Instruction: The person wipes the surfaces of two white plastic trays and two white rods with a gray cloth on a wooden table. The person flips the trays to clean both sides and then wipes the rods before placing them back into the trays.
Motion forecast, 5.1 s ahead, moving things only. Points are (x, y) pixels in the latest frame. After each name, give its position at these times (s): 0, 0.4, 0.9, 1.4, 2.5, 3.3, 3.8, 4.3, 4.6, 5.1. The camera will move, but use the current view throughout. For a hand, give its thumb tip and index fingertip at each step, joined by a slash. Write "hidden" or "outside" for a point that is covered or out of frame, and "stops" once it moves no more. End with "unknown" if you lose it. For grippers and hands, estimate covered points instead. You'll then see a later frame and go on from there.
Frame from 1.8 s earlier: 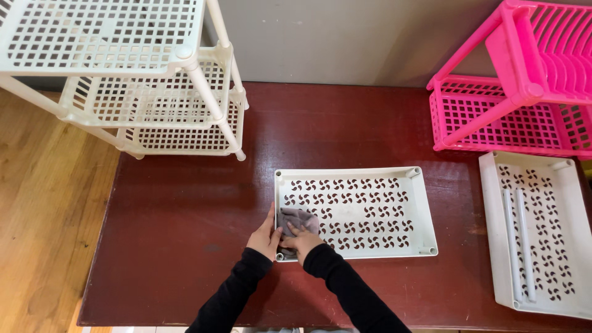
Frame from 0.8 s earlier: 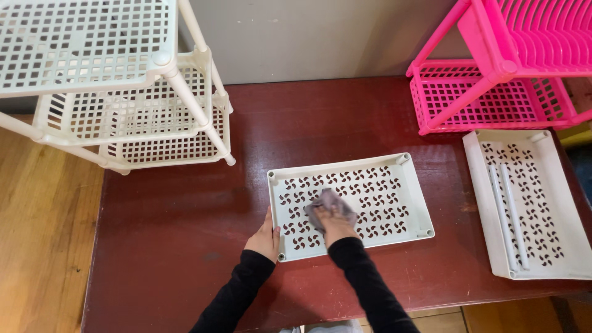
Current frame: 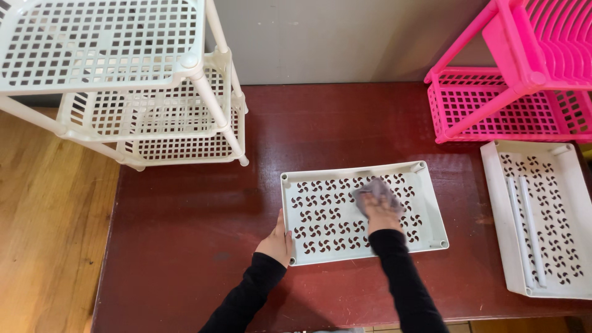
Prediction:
gray cloth: (376, 197) (328, 194) (409, 184) (308, 191) (411, 199) (405, 209) (363, 221) (335, 194) (388, 222) (406, 223)
white perforated plastic tray: (363, 213) (363, 212) (363, 214) (363, 213) (363, 214) (363, 214) (357, 212) (345, 212) stops
left hand: (288, 233)/(278, 209) (289, 234)/(279, 209) (287, 234)/(279, 209) (288, 236)/(278, 210) (290, 234)/(279, 209) (292, 231)/(280, 202) (359, 245)/(378, 214) (338, 210)/(344, 189) (373, 234)/(390, 224) (398, 237)/(416, 233)
right hand: (380, 219)/(368, 196) (331, 217)/(315, 193) (401, 204)/(402, 172) (314, 205)/(297, 187) (404, 213)/(403, 185) (405, 227)/(392, 195) (392, 229)/(393, 210) (431, 212)/(431, 197) stops

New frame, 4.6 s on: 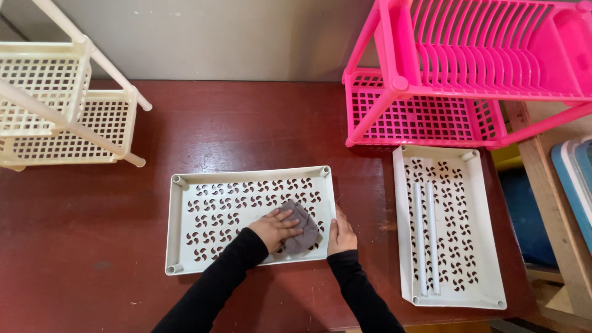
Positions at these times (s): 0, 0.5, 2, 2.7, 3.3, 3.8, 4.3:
gray cloth: (297, 228) (313, 229) (318, 192) (312, 196) (304, 197) (305, 226) (304, 237)
left hand: (281, 239)/(300, 230) (302, 243)/(322, 239) (309, 200)/(318, 193) (299, 207)/(307, 197) (292, 207)/(303, 198) (293, 230)/(303, 228) (286, 245)/(300, 243)

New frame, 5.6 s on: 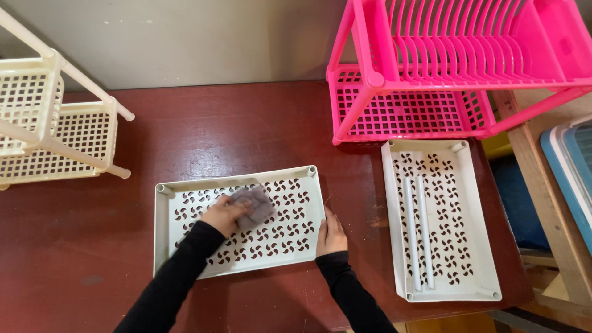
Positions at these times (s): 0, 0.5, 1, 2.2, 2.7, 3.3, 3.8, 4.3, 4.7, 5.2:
gray cloth: (252, 206) (267, 233) (274, 243) (254, 243) (231, 212) (220, 214) (193, 198) (195, 199) (215, 237) (216, 242)
left hand: (239, 219)/(250, 210) (248, 239)/(264, 231) (254, 252)/(267, 248) (237, 253)/(252, 248) (222, 228)/(234, 213) (209, 224)/(221, 213) (183, 215)/(196, 198) (186, 214)/(199, 200) (194, 244)/(211, 237) (199, 249)/(212, 246)
right hand: (324, 220)/(325, 206) (326, 220)/(327, 205) (324, 220)/(325, 206) (324, 221)/(324, 207) (324, 222)/(325, 207) (325, 223)/(324, 209) (323, 222)/(324, 207) (232, 273)/(247, 238) (242, 268)/(247, 237) (239, 268)/(246, 238)

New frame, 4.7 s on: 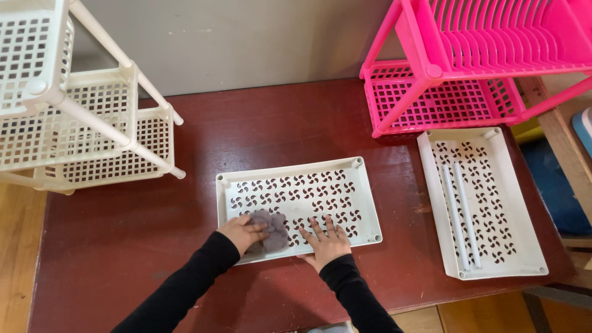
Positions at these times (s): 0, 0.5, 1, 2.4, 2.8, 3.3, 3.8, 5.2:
gray cloth: (269, 230) (269, 235) (259, 209) (248, 242) (286, 247) (271, 257) (264, 257) (313, 245)
left hand: (251, 238)/(265, 230) (255, 242)/(265, 240) (251, 221)/(253, 217) (238, 241)/(236, 240) (275, 269)/(283, 253) (263, 273)/(265, 266) (252, 272)/(265, 248) (319, 258)/(321, 241)
right hand: (300, 257)/(301, 228) (298, 257)/(301, 229) (298, 255)/(301, 228) (301, 255)/(303, 229) (305, 255)/(305, 230) (305, 259)/(303, 228) (356, 249)/(356, 212) (356, 244)/(381, 205)

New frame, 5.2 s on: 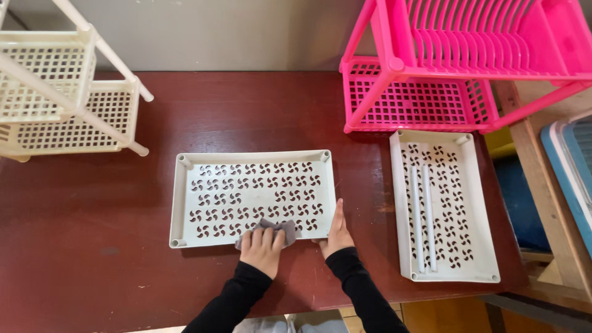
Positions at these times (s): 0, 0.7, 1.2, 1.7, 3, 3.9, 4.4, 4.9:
gray cloth: (271, 233) (251, 234) (199, 240) (275, 233) (230, 240) (248, 238) (177, 229) (230, 237)
left hand: (275, 247)/(279, 230) (248, 249)/(252, 235) (203, 253)/(210, 237) (278, 246)/(284, 233) (230, 252)/(236, 237) (244, 251)/(248, 236) (176, 241)/(172, 223) (223, 236)/(223, 231)
right hand: (318, 237)/(345, 200) (318, 238)/(345, 200) (338, 240)/(342, 200) (341, 238)/(341, 198) (337, 241)/(343, 199) (337, 242)/(342, 200) (337, 240)/(346, 201) (320, 243)/(333, 204)

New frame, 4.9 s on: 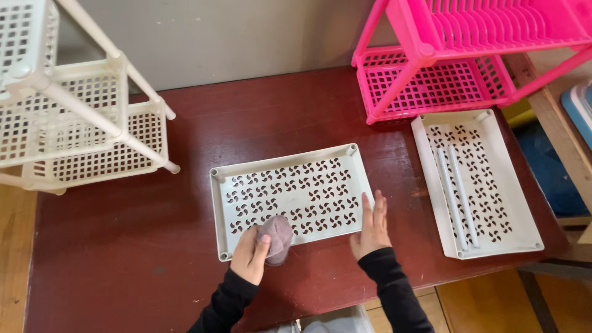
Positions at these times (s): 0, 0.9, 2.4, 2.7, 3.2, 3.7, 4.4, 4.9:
gray cloth: (275, 239) (466, 203) (455, 194) (457, 181) (466, 160) (468, 155) (448, 162) (443, 162)
white plastic rod: (463, 195) (463, 195) (455, 177) (475, 172) (471, 186) (473, 181) (472, 158) (467, 162)
left hand: (270, 238)/(266, 234) (425, 263)/(433, 237) (432, 233)/(428, 215) (446, 227)/(437, 206) (445, 228)/(443, 207) (447, 225)/(445, 205) (449, 198)/(447, 196) (435, 194)/(435, 192)
right hand: (359, 234)/(368, 195) (462, 199)/(473, 184) (454, 199)/(459, 179) (455, 178)/(473, 154) (472, 151)/(483, 141) (491, 140)/(478, 135) (468, 142)/(460, 135) (472, 148)/(460, 143)

